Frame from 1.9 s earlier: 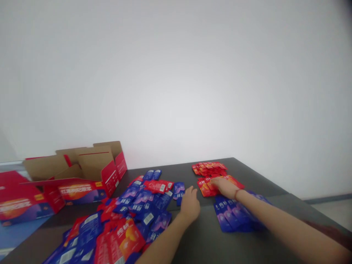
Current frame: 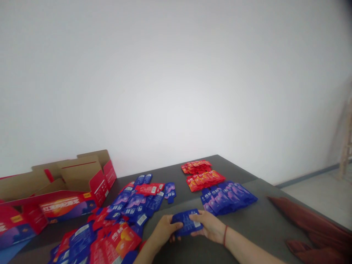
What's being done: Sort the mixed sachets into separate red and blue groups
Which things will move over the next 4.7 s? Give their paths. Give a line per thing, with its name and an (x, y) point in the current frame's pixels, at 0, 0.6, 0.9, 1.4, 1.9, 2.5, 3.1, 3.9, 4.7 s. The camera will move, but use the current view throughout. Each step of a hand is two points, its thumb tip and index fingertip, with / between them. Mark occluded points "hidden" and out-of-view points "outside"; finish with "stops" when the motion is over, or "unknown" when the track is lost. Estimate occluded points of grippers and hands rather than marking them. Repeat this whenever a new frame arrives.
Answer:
blue sachet: (186, 222) (190, 209) (188, 213) (203, 204) (202, 204) (195, 205) stops
blue sachet: (170, 191) (170, 191) (170, 191) (170, 191) (170, 191) (174, 189) (176, 210) (210, 199) (206, 199)
left hand: (184, 224)/(183, 227) (178, 213)/(176, 221) (179, 221)/(179, 207) (176, 215)/(180, 214) (175, 215)/(180, 215) (173, 197)/(174, 195) (172, 206)/(172, 207) (172, 209)/(172, 212) (168, 204)/(171, 206)
right hand: (189, 216)/(188, 217) (194, 205)/(192, 209) (194, 211)/(187, 210) (205, 200)/(194, 194) (200, 217)/(200, 205) (188, 202)/(182, 197) (178, 212)/(180, 213) (214, 198)/(204, 189) (202, 214)/(199, 200)

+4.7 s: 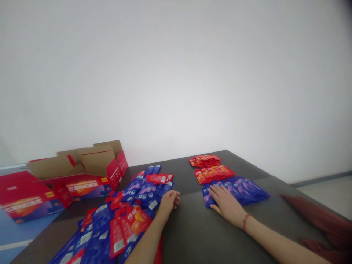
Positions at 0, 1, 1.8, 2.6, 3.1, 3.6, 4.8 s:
red sachet: (158, 252) (189, 223) (186, 209) (189, 202) (211, 172) (212, 169) hidden
left hand: (177, 192)/(179, 195) (184, 197)/(186, 197) (177, 216)/(186, 204) (179, 207)/(185, 201) (187, 186)/(190, 190) (197, 180)/(198, 176) (196, 183)/(198, 179)
right hand: (210, 205)/(207, 192) (181, 215)/(179, 223) (195, 212)/(190, 211) (194, 202)/(187, 203) (216, 173)/(216, 178) (220, 171)/(218, 170) (161, 182)/(158, 181)

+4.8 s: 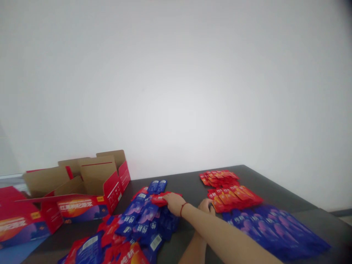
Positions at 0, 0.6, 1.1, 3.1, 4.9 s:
red sachet: (162, 199) (206, 243) (198, 251) (202, 230) (219, 198)
left hand: (211, 208)/(213, 202) (196, 255)/(201, 257) outside/(194, 240) (193, 233)/(189, 240) (214, 206)/(215, 199)
right hand: (167, 204)/(163, 203) (207, 229)/(206, 238) (201, 235)/(195, 236) (204, 225)/(202, 227) (214, 193)/(212, 190)

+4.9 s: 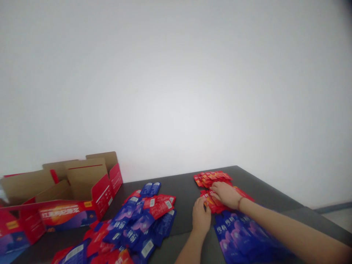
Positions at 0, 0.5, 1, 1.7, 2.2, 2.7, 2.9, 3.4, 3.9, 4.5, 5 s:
red sachet: (162, 208) (157, 208) (193, 220) outside (193, 260) (202, 245) (212, 227) (225, 187) (215, 199) stops
left hand: (207, 208)/(209, 200) (206, 208)/(208, 201) (191, 199)/(189, 195) outside/(182, 259) outside/(187, 251) (196, 246)/(197, 253) (194, 223)/(195, 222) (204, 216)/(201, 202) (210, 214)/(210, 203) (208, 210)/(208, 201) (209, 212)/(208, 201)
right hand: (207, 194)/(205, 192) (162, 212)/(158, 211) (188, 212)/(186, 219) outside/(184, 252) outside/(191, 252) unknown

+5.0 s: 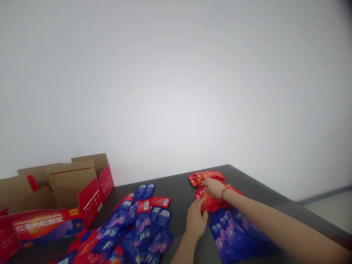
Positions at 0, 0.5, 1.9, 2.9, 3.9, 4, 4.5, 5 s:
red sachet: (160, 202) (160, 202) (187, 211) (188, 248) outside (196, 257) (218, 188) (209, 196)
left hand: (204, 212)/(203, 200) (208, 216)/(207, 202) (183, 201)/(187, 198) (177, 256)/(179, 259) outside outside/(196, 262) (192, 219)/(192, 213) (204, 209)/(201, 198)
right hand: (204, 187)/(201, 188) (216, 193)/(212, 194) (196, 207)/(191, 217) (193, 253)/(190, 250) (198, 234)/(204, 243) (198, 239)/(199, 244) (221, 185)/(213, 182) unknown

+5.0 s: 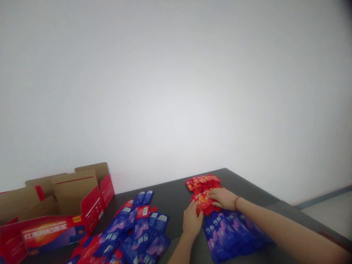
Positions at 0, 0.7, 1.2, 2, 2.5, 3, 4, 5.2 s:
red sachet: (143, 212) (143, 212) (143, 212) (143, 212) (143, 215) (179, 233) outside (218, 230)
left hand: (200, 214)/(198, 203) (204, 217)/(201, 203) (204, 218)/(201, 202) (200, 214)/(198, 201) (201, 216)/(198, 202) (198, 204)/(198, 201) outside (194, 231)/(197, 225)

